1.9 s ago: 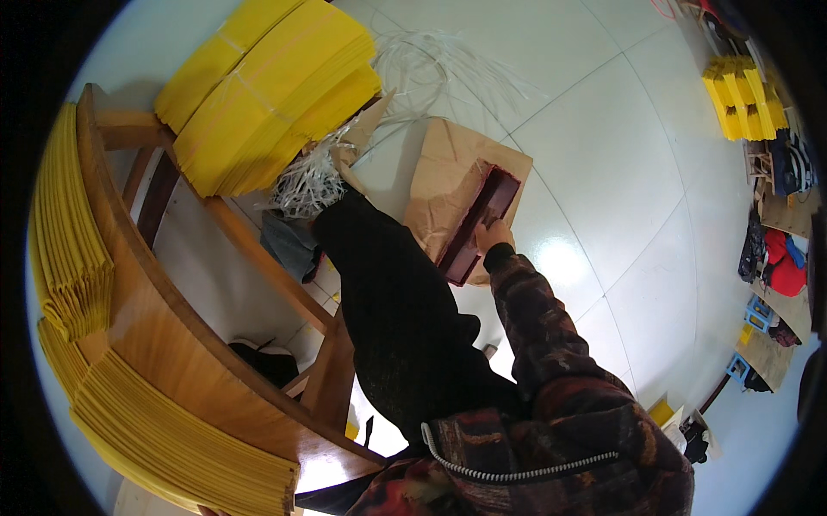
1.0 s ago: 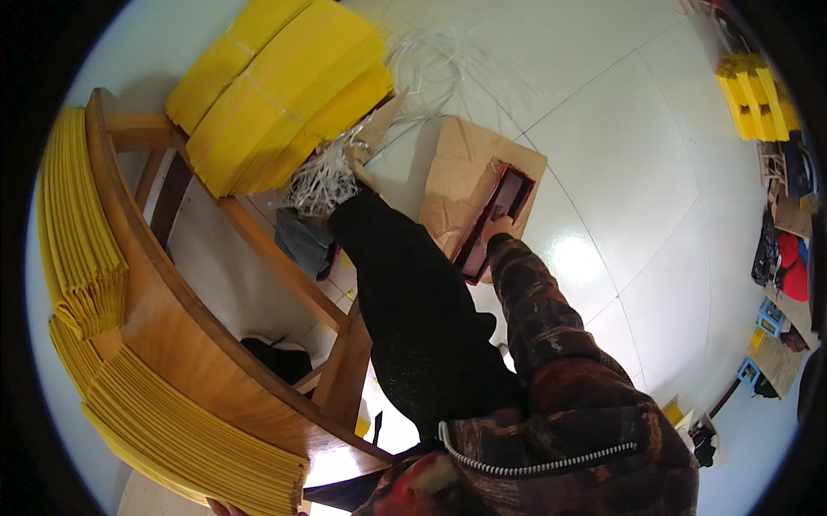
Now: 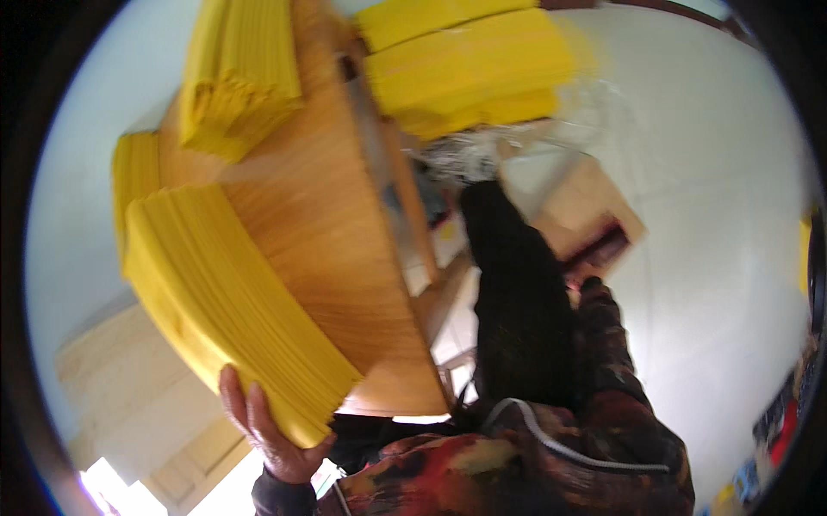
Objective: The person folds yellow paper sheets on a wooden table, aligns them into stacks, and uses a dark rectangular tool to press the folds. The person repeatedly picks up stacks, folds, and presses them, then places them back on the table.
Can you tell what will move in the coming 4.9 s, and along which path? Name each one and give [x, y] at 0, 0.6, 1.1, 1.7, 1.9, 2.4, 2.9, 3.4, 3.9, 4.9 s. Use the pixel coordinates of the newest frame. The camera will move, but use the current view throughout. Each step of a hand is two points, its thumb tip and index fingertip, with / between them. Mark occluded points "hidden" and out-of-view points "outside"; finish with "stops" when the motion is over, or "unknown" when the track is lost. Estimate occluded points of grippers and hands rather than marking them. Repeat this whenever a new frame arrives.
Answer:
dark red wooden stamp block: [592, 255] [685, 247] [113, 374] [156, 320] [163, 312] [202, 292] [192, 278] [464, 249] [494, 291] [168, 309]
folded yellow paper: [207, 329] [207, 329] [207, 329] [207, 329] [207, 329] [214, 322] [218, 290] [194, 315] [193, 315] [202, 371]
left hand: [331, 435]/[249, 383] [283, 415]/[200, 349] [277, 470]/[198, 423] [216, 346]/[203, 308] [213, 346]/[197, 311] [215, 330]/[212, 305] [210, 289]/[224, 276] [181, 307]/[186, 291] [186, 304]/[171, 280] [211, 357]/[196, 333]
right hand: [581, 269]/[588, 274] [701, 259]/[671, 249] [66, 393]/[89, 323] [133, 317]/[125, 290] [140, 309]/[133, 281] [189, 291]/[184, 268] [163, 274]/[170, 239] [499, 229]/[439, 230] [527, 271]/[472, 267] [143, 303]/[136, 279]

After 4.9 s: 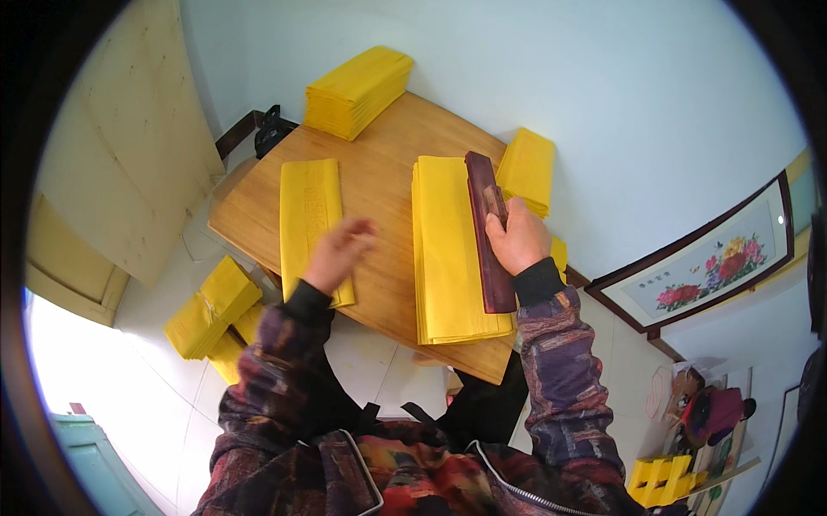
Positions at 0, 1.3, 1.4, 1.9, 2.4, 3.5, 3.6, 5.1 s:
dark red wooden stamp block: [490, 232] [469, 241] [460, 241] [513, 220] [553, 331] [572, 327] [573, 327] [471, 235]
folded yellow paper: [459, 248] [451, 253] [447, 252] [455, 247] [459, 232] [310, 227] [312, 227] [312, 235]
left hand: [366, 243]/[368, 221] [435, 259]/[434, 262] [433, 258]/[431, 265] [433, 245]/[424, 250] [437, 226]/[435, 219] [290, 226]/[291, 215] [291, 226]/[293, 215] [412, 285]/[408, 259]
right hand: [493, 217]/[511, 218] [464, 231]/[481, 230] [457, 232]/[474, 230] [532, 204]/[526, 214] [564, 335]/[558, 330] [585, 332]/[576, 327] [587, 332]/[577, 327] [471, 221]/[488, 219]

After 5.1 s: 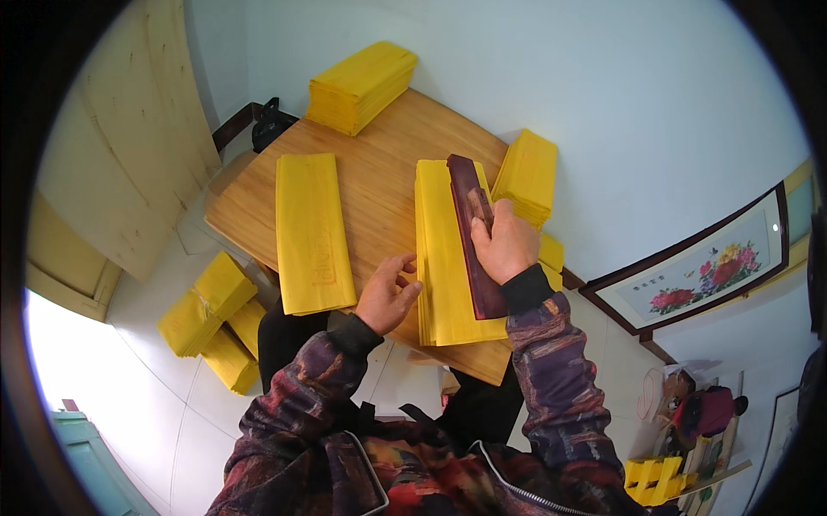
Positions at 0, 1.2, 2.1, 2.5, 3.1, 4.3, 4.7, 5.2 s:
dark red wooden stamp block: [477, 236] [448, 248] [528, 236] [553, 319] [539, 334] [554, 339] stops
folded yellow paper: [457, 252] [457, 252] [457, 252] [460, 249] [456, 245] [307, 228] stops
left hand: [416, 284]/[412, 258] [434, 287]/[429, 266] [420, 264]/[424, 258] [424, 233]/[427, 238] [428, 239]/[426, 226] [285, 232]/[283, 218] [284, 230]/[280, 215] [320, 315]/[319, 262]
right hand: [477, 222]/[495, 221] [444, 242]/[460, 235] [542, 227]/[532, 226] [567, 320]/[555, 309] [551, 339]/[540, 332] [570, 344]/[559, 338] stops

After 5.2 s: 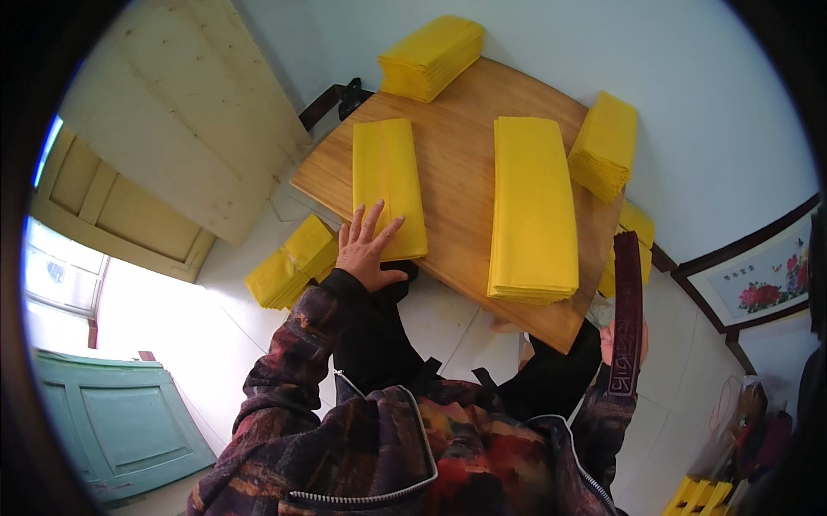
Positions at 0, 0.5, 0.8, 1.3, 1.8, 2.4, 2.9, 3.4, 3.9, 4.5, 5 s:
dark red wooden stamp block: [625, 313] [622, 314] [618, 308] [599, 389] [548, 383] [540, 387] [550, 383] [577, 401] [678, 303] [549, 190] [540, 194]
left hand: [395, 268]/[395, 216] [390, 262]/[394, 213] [460, 255]/[461, 228] [462, 233]/[466, 225] [445, 241]/[444, 235] [433, 246]/[431, 240] [435, 248]/[432, 240] [454, 233]/[459, 220] [477, 211]/[487, 204] [506, 226]/[502, 199] [508, 226]/[503, 199]
right hand: [641, 319]/[631, 312] [639, 319]/[625, 311] [634, 317]/[622, 303] [611, 386]/[602, 390] [550, 382]/[548, 394] [537, 377]/[542, 390] [536, 374]/[544, 379] [578, 391]/[569, 393] [688, 312]/[680, 290] [550, 174]/[569, 175] [539, 182]/[559, 179]

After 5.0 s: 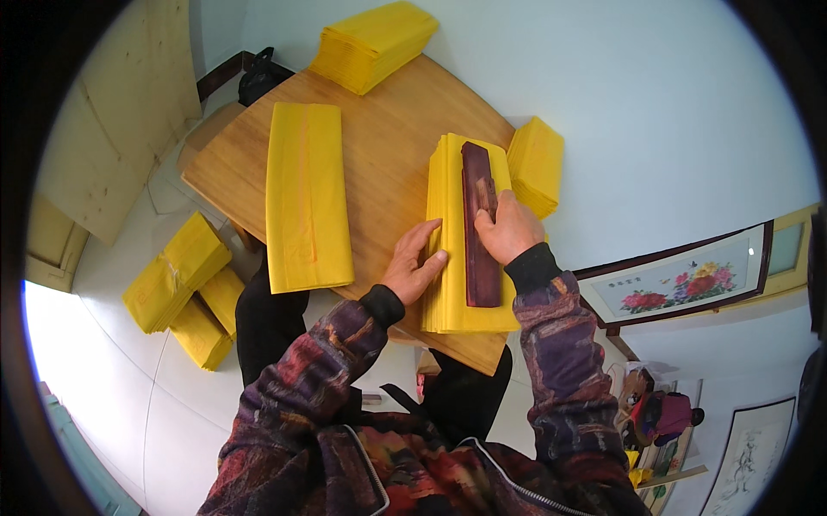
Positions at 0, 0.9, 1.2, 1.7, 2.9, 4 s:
dark red wooden stamp block: [481, 224] [472, 226] [540, 223] [546, 328] [551, 316] [538, 272]
folded yellow paper: [470, 233] [470, 233] [470, 233] [476, 233] [325, 184] [313, 194]
left hand: [442, 255]/[435, 222] [430, 246]/[429, 224] [415, 226]/[414, 213] [433, 203]/[425, 204] [291, 183]/[294, 157] [331, 226]/[334, 197]
right hand: [483, 213]/[502, 211] [473, 213]/[489, 213] [562, 216]/[548, 222] [561, 332]/[545, 327] [566, 330]/[548, 317] [558, 267]/[547, 273]

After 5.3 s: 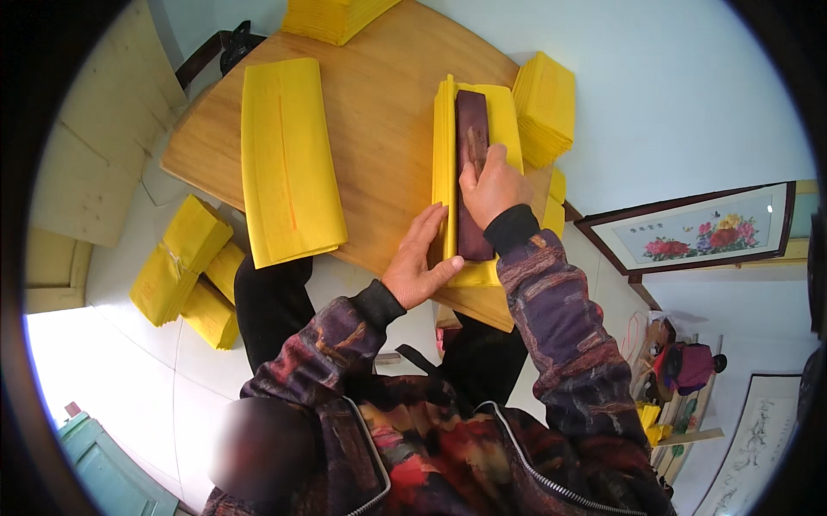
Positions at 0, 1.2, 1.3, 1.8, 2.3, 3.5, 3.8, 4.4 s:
dark red wooden stamp block: [474, 174] [572, 270] [561, 282] [553, 299] [561, 295] [575, 273] [544, 192] [491, 170]
folded yellow paper: [482, 183] [479, 179] [475, 178] [475, 177] [376, 144] [288, 157] stops
left hand: [462, 265]/[444, 208] [442, 167]/[433, 180] [440, 166]/[433, 177] [443, 170]/[442, 158] [337, 171]/[340, 141] [246, 175]/[234, 145] [445, 303]/[436, 228] [465, 288]/[447, 213]
right hand: [471, 165]/[493, 164] [583, 278]/[569, 266] [574, 289]/[560, 278] [567, 307]/[549, 304] [580, 301]/[562, 306] [587, 289]/[572, 274] [562, 188]/[562, 196] [490, 161]/[512, 159]

